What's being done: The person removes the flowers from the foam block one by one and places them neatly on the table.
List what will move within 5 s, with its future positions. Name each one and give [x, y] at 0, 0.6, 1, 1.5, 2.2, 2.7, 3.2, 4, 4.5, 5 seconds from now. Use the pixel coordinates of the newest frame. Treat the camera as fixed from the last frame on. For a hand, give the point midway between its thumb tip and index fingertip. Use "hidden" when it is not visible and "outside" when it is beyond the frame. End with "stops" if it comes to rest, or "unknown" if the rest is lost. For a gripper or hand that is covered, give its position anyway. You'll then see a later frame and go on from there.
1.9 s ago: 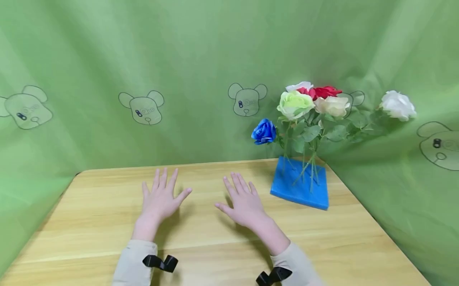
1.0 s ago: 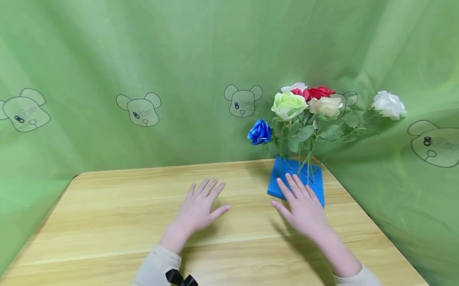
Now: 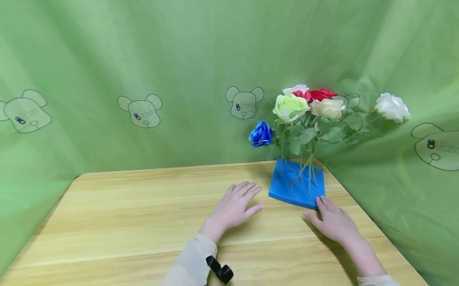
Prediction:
light green rose: [290, 109] [290, 109] [290, 109] [290, 109] [290, 110] [289, 103] [282, 91] [270, 86] [252, 88] [234, 93]
left hand: [273, 195] [281, 185] [289, 177] [292, 171] [294, 171] [293, 170] [292, 168] [291, 182] [278, 187] [260, 194]

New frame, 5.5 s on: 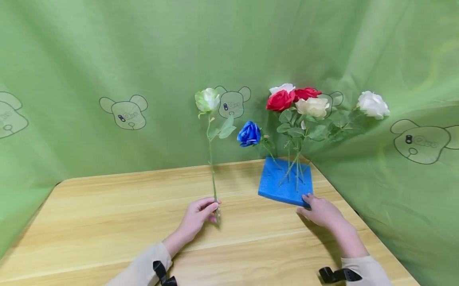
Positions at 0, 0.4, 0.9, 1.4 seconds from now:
light green rose: [207, 102] [191, 105] [161, 113] [134, 122]
left hand: [231, 202] [215, 207] [189, 215] [165, 224]

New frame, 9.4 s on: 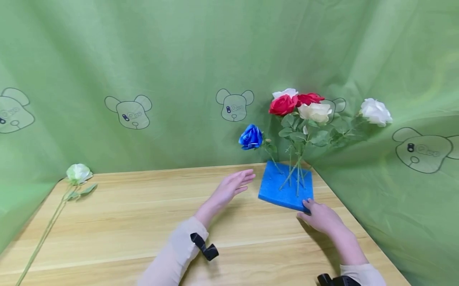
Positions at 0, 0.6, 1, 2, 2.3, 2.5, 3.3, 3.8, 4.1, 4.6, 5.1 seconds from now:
cream rose: [315, 113] [315, 113] [315, 113] [314, 113] [314, 113] [314, 114] [310, 116] [312, 118] [309, 119] [305, 110] [293, 127]
left hand: [260, 170] [280, 168] [288, 170] [298, 180] [297, 181] [296, 182] [297, 183] [297, 182] [297, 181] [297, 182] [295, 189]

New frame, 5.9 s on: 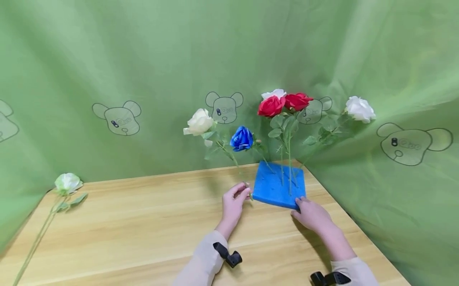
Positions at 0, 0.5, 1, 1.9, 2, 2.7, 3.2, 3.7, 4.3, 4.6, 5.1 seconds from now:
cream rose: [200, 123] [188, 124] [177, 124] [144, 125] [138, 127] [122, 128] [104, 133] [91, 139] [94, 151] [95, 156] [91, 167]
left hand: [261, 187] [249, 192] [235, 194] [197, 202] [191, 203] [165, 211] [149, 218] [134, 223] [123, 225] [116, 227] [98, 238]

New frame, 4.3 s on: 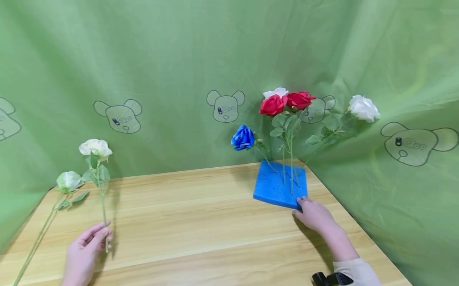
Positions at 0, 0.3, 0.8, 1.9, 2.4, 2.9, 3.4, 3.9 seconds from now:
cream rose: [95, 149] [96, 155] [92, 166] hidden [93, 181] stops
left hand: [123, 223] [117, 226] [99, 236] unknown

